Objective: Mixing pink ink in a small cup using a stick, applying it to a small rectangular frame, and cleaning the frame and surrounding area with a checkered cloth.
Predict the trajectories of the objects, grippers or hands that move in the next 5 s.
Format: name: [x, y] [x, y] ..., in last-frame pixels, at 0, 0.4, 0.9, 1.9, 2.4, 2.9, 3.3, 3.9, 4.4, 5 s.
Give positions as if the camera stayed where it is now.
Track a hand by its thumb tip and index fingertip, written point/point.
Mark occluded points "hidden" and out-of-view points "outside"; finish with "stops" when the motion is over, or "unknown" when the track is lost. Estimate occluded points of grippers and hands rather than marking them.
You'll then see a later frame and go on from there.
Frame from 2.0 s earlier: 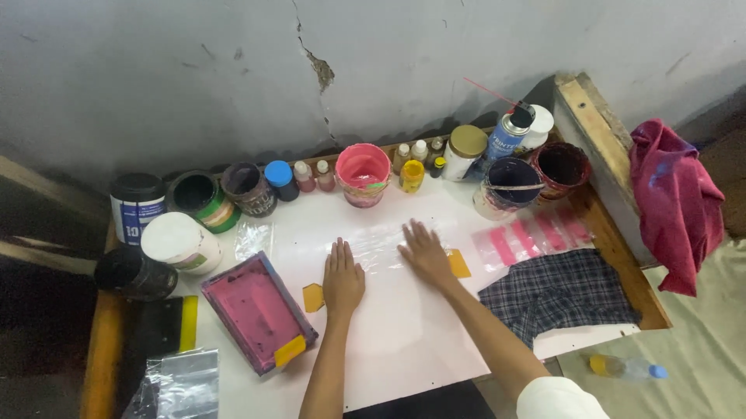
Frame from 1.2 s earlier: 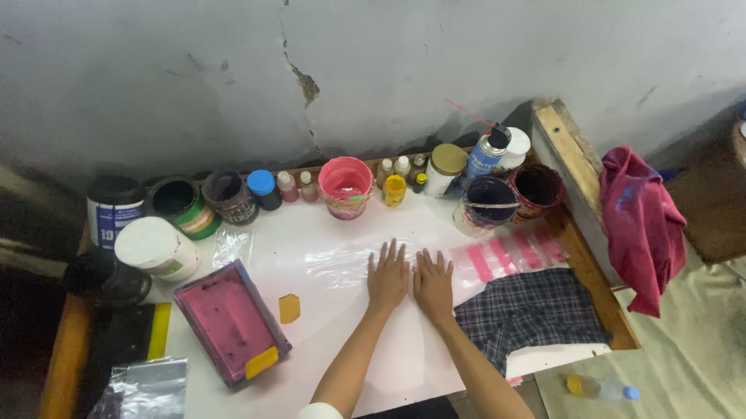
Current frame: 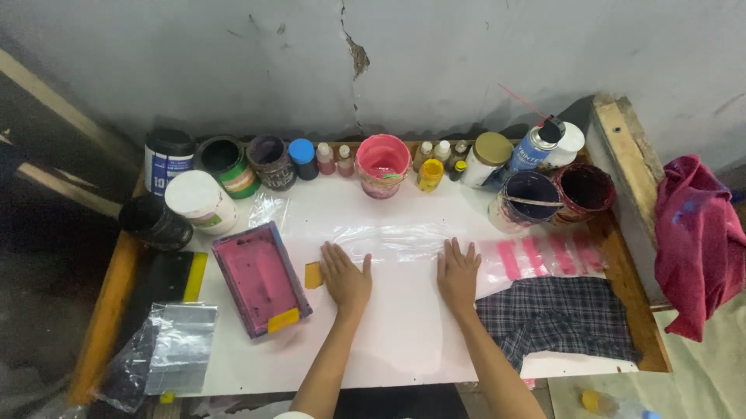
left hand: [367, 256]/[337, 246] [373, 242]/[363, 227] [402, 266]/[393, 246] [433, 260]/[430, 239] [443, 257]/[442, 235] [369, 243]/[359, 226] [365, 242]/[349, 227] [351, 234]/[334, 221] [347, 227]/[345, 227] [341, 229]/[329, 217]
right hand: [441, 255]/[446, 241] [448, 253]/[465, 238] [450, 251]/[466, 238] [450, 251]/[465, 238] [448, 251]/[454, 240] [437, 254]/[441, 244] stops

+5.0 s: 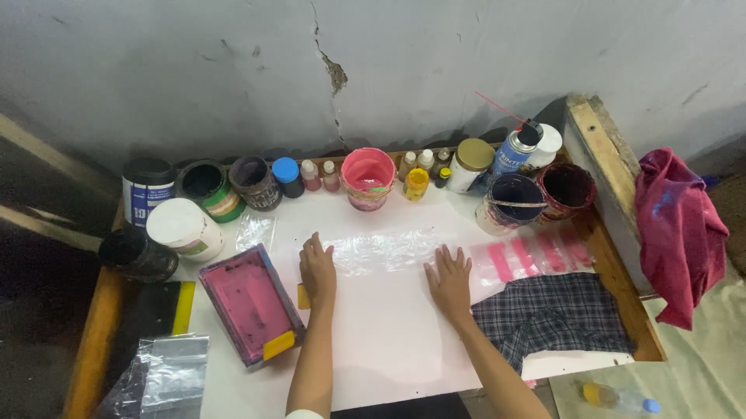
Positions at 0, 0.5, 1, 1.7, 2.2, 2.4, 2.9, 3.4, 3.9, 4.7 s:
clear plastic strip: [381, 251] [380, 251] [379, 253] [379, 253] [380, 253] [379, 253] [378, 255] [361, 245] [365, 243] [374, 249]
left hand: [329, 246]/[316, 234] [404, 255]/[402, 252] [412, 247]/[411, 241] [419, 251]/[411, 235] [357, 263]/[336, 250] [362, 275]/[345, 256] [371, 283]/[344, 266] [373, 269]/[354, 254] [347, 269]/[331, 255] [353, 269]/[340, 254]
right hand: [426, 265]/[437, 252] [433, 265]/[444, 252] [432, 265]/[442, 250] [432, 265]/[438, 251] [430, 264]/[443, 249] [431, 265]/[442, 250] [430, 266]/[439, 251] [427, 266]/[432, 254] [418, 239]/[422, 234] [436, 257]/[434, 246]

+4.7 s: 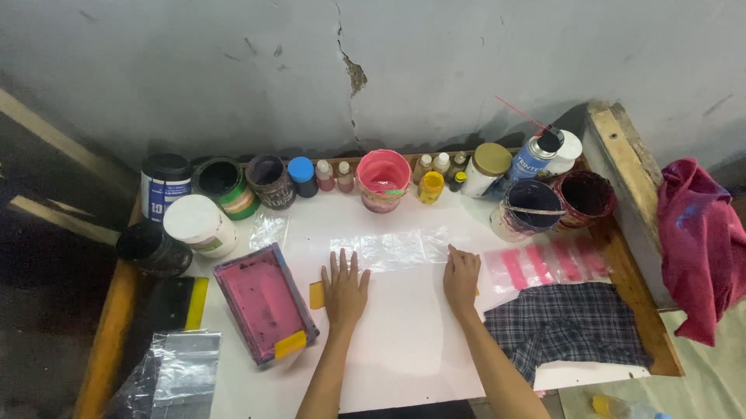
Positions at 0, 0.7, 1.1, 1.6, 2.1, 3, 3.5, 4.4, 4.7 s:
left hand: [368, 268]/[355, 253] [370, 270]/[356, 253] [434, 261]/[424, 248] [427, 251]/[420, 232] [364, 246]/[353, 231] [411, 271]/[393, 251] [377, 269]/[348, 254] [373, 268]/[347, 252] [377, 268]/[340, 261]

